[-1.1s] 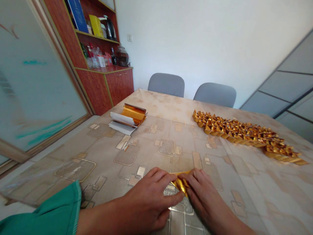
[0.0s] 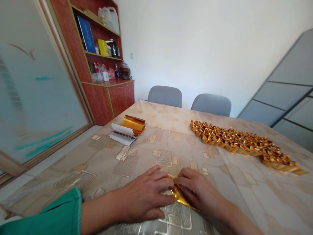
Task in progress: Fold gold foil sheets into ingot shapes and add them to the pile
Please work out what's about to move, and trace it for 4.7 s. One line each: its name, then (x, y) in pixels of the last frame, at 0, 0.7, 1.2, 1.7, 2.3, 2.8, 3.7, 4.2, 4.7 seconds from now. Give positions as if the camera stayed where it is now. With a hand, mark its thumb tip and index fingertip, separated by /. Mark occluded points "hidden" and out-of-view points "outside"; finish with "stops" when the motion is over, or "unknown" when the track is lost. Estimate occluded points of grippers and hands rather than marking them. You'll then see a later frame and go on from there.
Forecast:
gold foil sheet: (180, 195) (181, 198) (184, 197) (165, 194) (168, 185) (164, 190) (161, 189) (160, 190) (159, 192)
left hand: (165, 220)/(178, 203) (162, 214)/(175, 193) (161, 214)/(174, 195) (158, 188)/(164, 185) (167, 215)/(166, 211) (153, 209)/(166, 202) (157, 214)/(152, 211) (150, 199)/(150, 205) (152, 202)/(147, 203)
right hand: (179, 186)/(177, 193) (170, 186)/(169, 182) (170, 179)/(164, 170) (179, 169)/(172, 166) (168, 189)/(168, 191) (170, 215)/(167, 203) (166, 199)/(167, 207) (164, 192)/(168, 201) (164, 192)/(166, 198)

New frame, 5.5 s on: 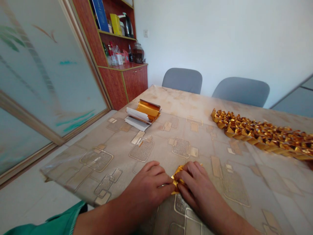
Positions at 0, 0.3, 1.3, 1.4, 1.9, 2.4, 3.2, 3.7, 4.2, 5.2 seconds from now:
gold foil sheet: (177, 180) (176, 179) (178, 181) (178, 181) (177, 184) (183, 177) (189, 181) (186, 178) (185, 174) (185, 174)
left hand: (173, 193)/(174, 193) (171, 189)/(181, 192) (169, 197)/(181, 194) (168, 197)/(181, 194) (159, 201)/(171, 201) (176, 184)/(183, 174) (184, 182)/(180, 183) (177, 196)/(186, 189) (175, 183)/(180, 185) (174, 190)/(182, 186)
right hand: (178, 183)/(176, 185) (182, 184)/(177, 185) (184, 188)/(181, 185) (182, 190)/(182, 185) (182, 186)/(184, 187) (191, 168)/(188, 165) (205, 188)/(201, 195) (199, 188)/(196, 195) (194, 173)/(192, 178) (187, 169)/(191, 171)

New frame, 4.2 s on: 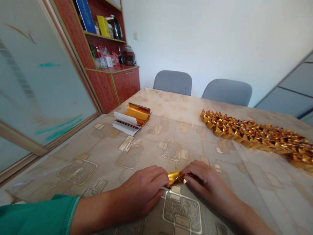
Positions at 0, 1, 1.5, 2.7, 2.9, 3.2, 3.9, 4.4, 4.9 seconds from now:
gold foil sheet: (175, 178) (175, 178) (176, 178) (174, 178) (172, 176) (176, 176) (174, 171) (179, 170) (179, 160)
left hand: (165, 189)/(170, 190) (164, 197)/(172, 192) (166, 196)/(174, 189) (170, 200)/(172, 192) (173, 178)/(170, 173) (171, 179)/(172, 180) (171, 174)/(171, 175) (173, 167)/(172, 172) (179, 158)/(174, 162)
right hand: (184, 177)/(182, 182) (177, 173)/(182, 174) (177, 169)/(182, 174) (180, 170)/(180, 173) (182, 170)/(179, 171) (180, 172)/(178, 174) (180, 170)/(180, 176) (191, 164)/(192, 170) (186, 166)/(179, 165)

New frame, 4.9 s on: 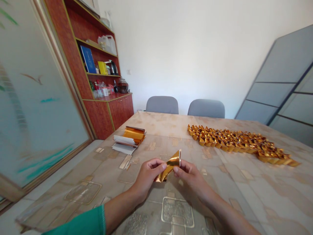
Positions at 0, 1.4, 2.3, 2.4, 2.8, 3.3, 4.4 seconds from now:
left hand: (169, 164)/(167, 170) (171, 165)/(171, 162) (165, 162)/(162, 158) (167, 164)/(163, 160) (167, 164)/(162, 161) (168, 163)/(162, 161) (172, 166)/(168, 166)
right hand: (174, 169)/(170, 171) (168, 176)/(166, 175) (172, 176)/(166, 164) (171, 178)/(164, 174) (174, 178)/(167, 178) (173, 177)/(168, 175) (174, 168)/(176, 174)

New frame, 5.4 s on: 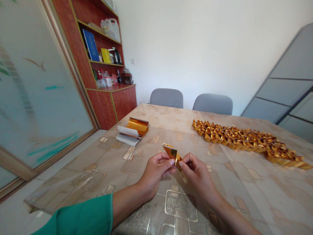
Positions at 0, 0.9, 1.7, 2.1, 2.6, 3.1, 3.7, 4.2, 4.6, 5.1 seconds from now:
gold foil sheet: (175, 157) (175, 157) (167, 152) (171, 156) (172, 158) (173, 159) (171, 156) (184, 167) (178, 164) (175, 168)
left hand: (178, 160)/(171, 160) (179, 163)/(173, 162) (170, 155)/(166, 154) (175, 159)/(172, 157) (176, 160)/(172, 159) (176, 160)/(171, 160) (172, 158)/(171, 158) (178, 168)/(183, 171) (176, 159)/(170, 160) (173, 159)/(169, 160)
right hand: (179, 162)/(181, 169) (177, 162)/(180, 169) (179, 162)/(181, 166) (176, 165)/(181, 175) (178, 162)/(181, 173) (178, 163)/(176, 174) (186, 158)/(173, 166) (181, 162)/(179, 166) (181, 161)/(176, 166) (178, 176)/(170, 170)

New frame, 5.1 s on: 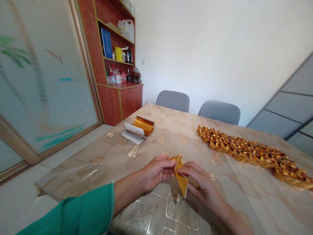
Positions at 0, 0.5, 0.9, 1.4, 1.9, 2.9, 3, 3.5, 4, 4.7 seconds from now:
gold foil sheet: (180, 172) (180, 162) (181, 164) (182, 163) (182, 162) (181, 164) (181, 164) (179, 163) (179, 162) (180, 160)
left hand: (178, 163)/(173, 163) (182, 162)/(175, 164) (182, 162)/(174, 163) (184, 167)/(177, 166) (183, 166)/(175, 164) (183, 166)/(176, 166) (183, 167)/(176, 167) (179, 163)/(174, 163) (177, 163)/(177, 162) (180, 163)/(174, 163)
right hand: (183, 181)/(175, 173) (187, 168)/(184, 174) (184, 170)/(184, 177) (184, 167)/(187, 173) (183, 168)/(183, 170) (182, 168)/(183, 176) (181, 170)/(182, 177) (189, 163)/(188, 173) (183, 172)/(184, 171) (183, 166)/(185, 175)

